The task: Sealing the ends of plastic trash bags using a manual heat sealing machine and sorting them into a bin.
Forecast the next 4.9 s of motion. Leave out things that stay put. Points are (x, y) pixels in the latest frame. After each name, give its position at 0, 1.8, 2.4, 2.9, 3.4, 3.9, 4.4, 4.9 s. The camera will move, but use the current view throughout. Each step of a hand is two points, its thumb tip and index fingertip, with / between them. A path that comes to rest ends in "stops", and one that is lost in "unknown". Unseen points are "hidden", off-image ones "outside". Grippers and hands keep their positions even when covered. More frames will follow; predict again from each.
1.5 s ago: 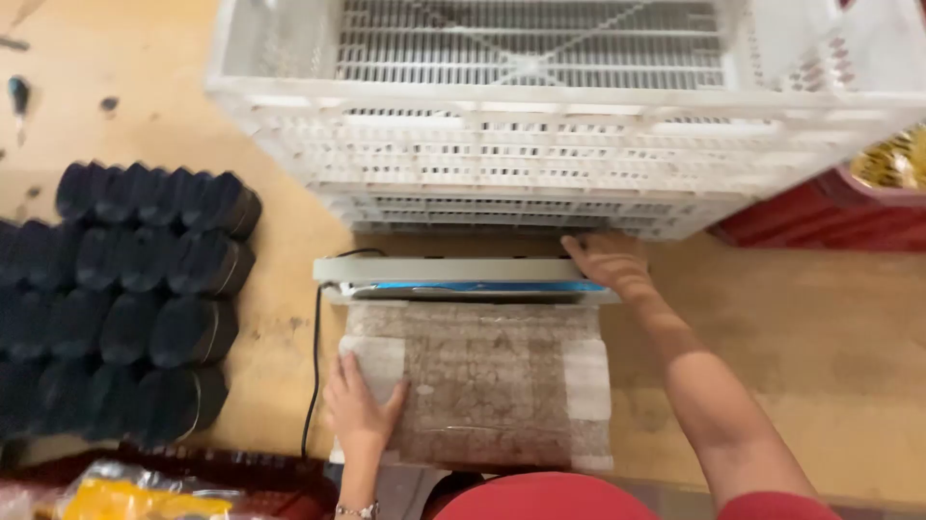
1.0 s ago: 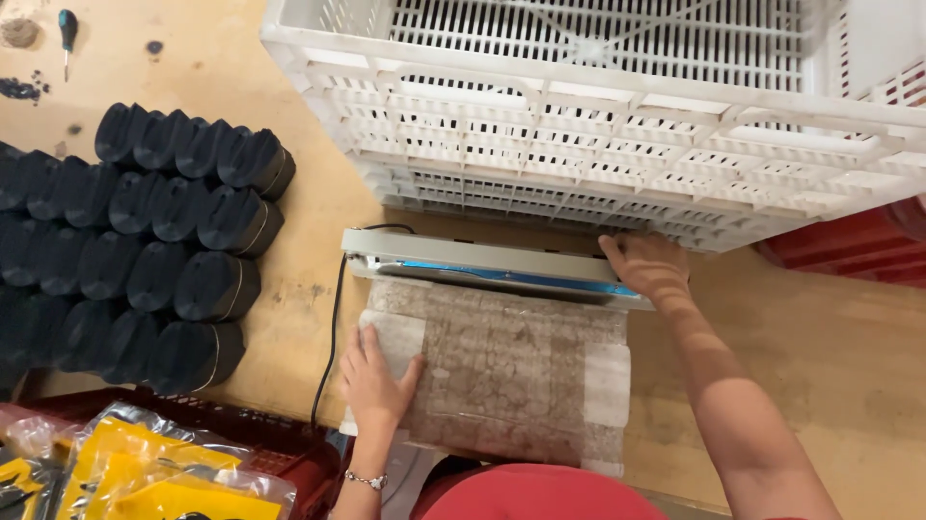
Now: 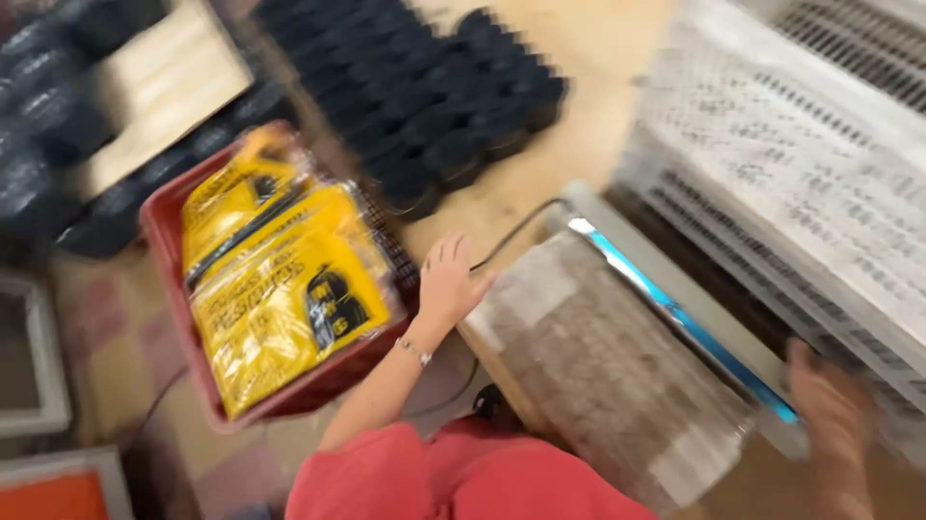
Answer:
heat sealer with black-handled lever: (692, 306) (720, 285) (720, 285) (720, 285) (720, 285) (720, 285) (720, 285) (694, 283)
yellow trash bag pack: (289, 318) hidden (580, 357) (579, 348) (573, 358) (583, 360) (592, 360) (593, 362)
right hand: (798, 333)/(811, 373) (492, 363)/(567, 272) (668, 385)/(690, 391) (545, 345)/(601, 315) (689, 363)/(719, 379) (715, 361)/(720, 369) (729, 355)/(737, 360) (723, 260)/(726, 290)

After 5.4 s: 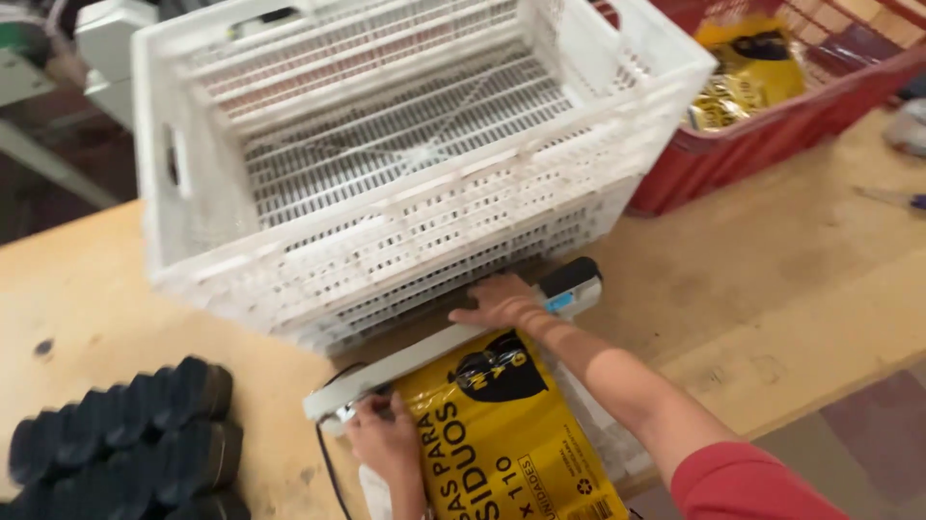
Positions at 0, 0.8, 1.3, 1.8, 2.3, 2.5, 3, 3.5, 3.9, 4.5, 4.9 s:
heat sealer with black-handled lever: (456, 339) (459, 336) (460, 335) (461, 331) (464, 334) (469, 321) (466, 312) stops
yellow trash bag pack: (506, 438) (508, 453) (506, 447) (504, 448) (504, 439) (511, 440) (551, 429) (563, 436) (552, 433) (521, 432) (516, 432)
left hand: (396, 398)/(386, 403) (432, 438)/(401, 439) (433, 434)/(405, 440) (448, 436)/(399, 438) (443, 429)/(401, 439) (442, 435)/(427, 442) (468, 428)/(448, 426) (436, 385)/(436, 386) (432, 395)/(434, 394) (401, 389)/(394, 409) (396, 388)/(394, 405)
right hand: (449, 320)/(470, 293) (448, 321)/(471, 293) (447, 319)/(471, 293) (446, 320)/(469, 293) (457, 305)/(477, 308) (480, 310)/(480, 300) (563, 346)/(564, 339) (577, 304)/(580, 307) (555, 297)/(562, 301) (529, 312)/(534, 300) (518, 307)/(532, 307)

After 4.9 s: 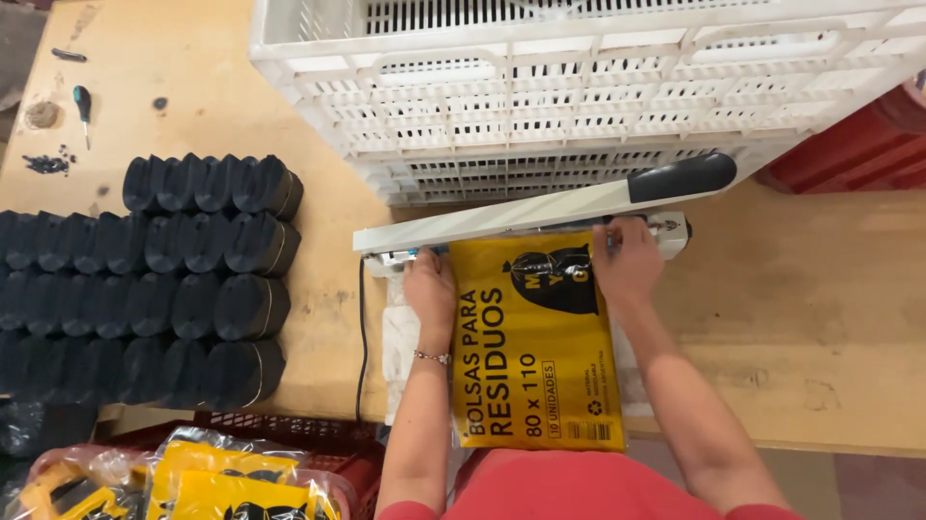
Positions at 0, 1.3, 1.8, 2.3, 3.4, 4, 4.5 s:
heat sealer with black-handled lever: (538, 211) (525, 238) (524, 239) (523, 239) (540, 226) (540, 213) (540, 213)
yellow trash bag pack: (535, 339) (534, 347) (534, 347) (534, 346) (540, 349) (600, 351) (778, 316)
left hand: (444, 257)/(436, 271) (426, 307)/(397, 298) (438, 304)/(416, 294) (484, 318)/(439, 307) (483, 306)/(459, 301) (524, 338)/(511, 328) (421, 393)/(419, 393)
right hand: (590, 229)/(604, 235) (522, 214)/(544, 216) (522, 212)/(545, 215) (520, 212)/(543, 215) (547, 187)/(548, 199) (649, 347)/(659, 328) (775, 327)/(779, 333)

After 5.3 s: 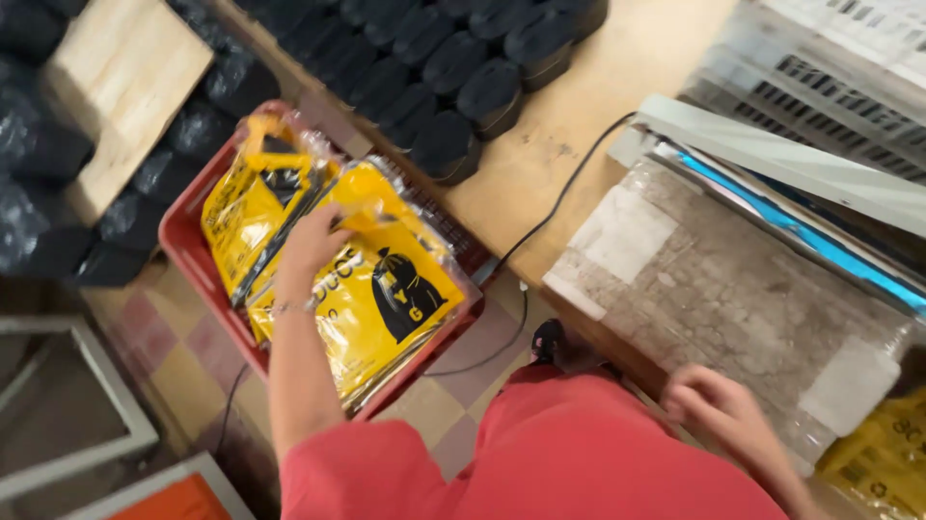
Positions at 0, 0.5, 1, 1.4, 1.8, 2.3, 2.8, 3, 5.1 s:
heat sealer with black-handled lever: (810, 166) (810, 166) (810, 166) (810, 166) (810, 166) (868, 208) (805, 223) (791, 212) outside
yellow trash bag pack: (362, 296) (524, 341) (670, 325) (667, 319) (677, 316) (680, 316) (691, 322) (708, 312) (694, 301)
left hand: (350, 229)/(343, 235) (455, 388)/(473, 359) (703, 193)/(686, 189) (666, 195)/(660, 191) (676, 190)/(692, 178) (669, 193)/(672, 183) (669, 202)/(672, 188) (558, 200)/(561, 188) unknown
right hand: (678, 386)/(675, 403) (615, 320)/(599, 288) (762, 346)/(788, 360) (837, 292)/(837, 297) (860, 283)/(873, 287) (867, 168)/(878, 196) (828, 192)/(831, 220) (835, 199)/(834, 220) (751, 307)/(857, 302)

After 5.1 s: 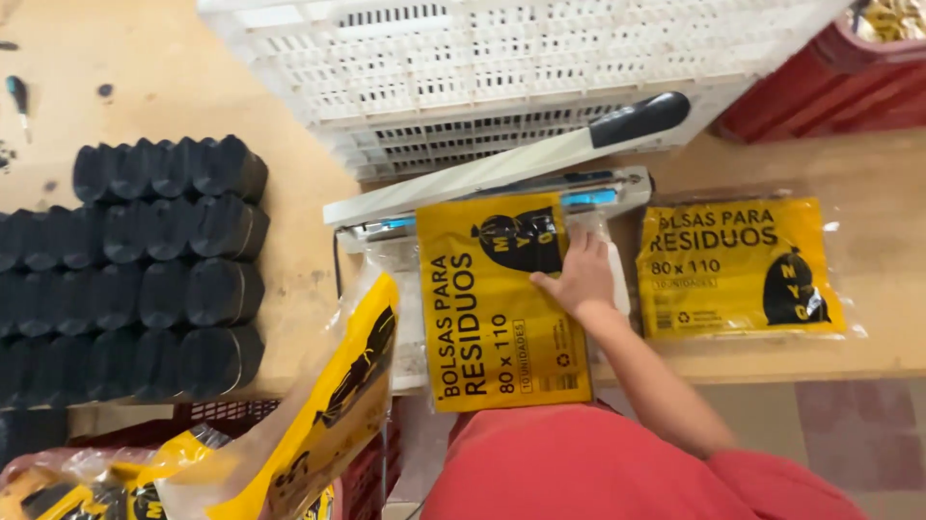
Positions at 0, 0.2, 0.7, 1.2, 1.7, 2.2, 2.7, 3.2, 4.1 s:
heat sealer with black-handled lever: (503, 166) (503, 166) (503, 166) (503, 166) (503, 166) (503, 166) (514, 162) (493, 189) (500, 178)
yellow trash bag pack: (502, 300) (497, 303) (721, 285) (730, 271) stops
yellow trash bag pack: hidden hidden hidden (489, 331) (499, 309) (510, 301) (512, 304) (510, 303) (510, 290)
right hand: (527, 281)/(574, 226) (528, 285)/(557, 278) (773, 301)/(800, 311) (571, 294)/(567, 282) (558, 205)/(552, 198) (564, 189)/(569, 182) (490, 152)/(505, 152) (496, 161)/(517, 170) (458, 174)/(478, 183)

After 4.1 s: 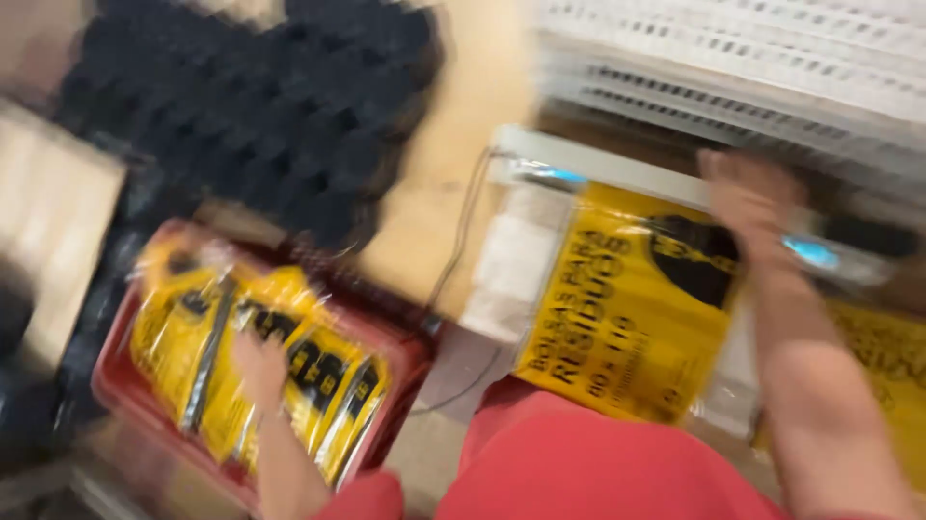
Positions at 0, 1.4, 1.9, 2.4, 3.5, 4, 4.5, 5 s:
heat sealer with black-handled lever: (694, 191) (697, 192) (745, 180) (745, 180) (745, 180) (745, 180) (745, 180) (678, 193)
yellow trash bag pack: (637, 303) (637, 303) (623, 299) (846, 402) outside stops
yellow trash bag pack: (246, 376) (176, 356) (324, 310) (456, 269) (627, 321) (615, 313) stops
left hand: (269, 339)/(254, 334) (198, 344)/(200, 363) unknown
right hand: (642, 161)/(656, 178) (698, 177)/(708, 174) (658, 295)/(719, 290) (904, 432)/outside (690, 287)/(708, 281) (732, 234)/(737, 236) (723, 223)/(728, 236) (694, 153)/(703, 169)

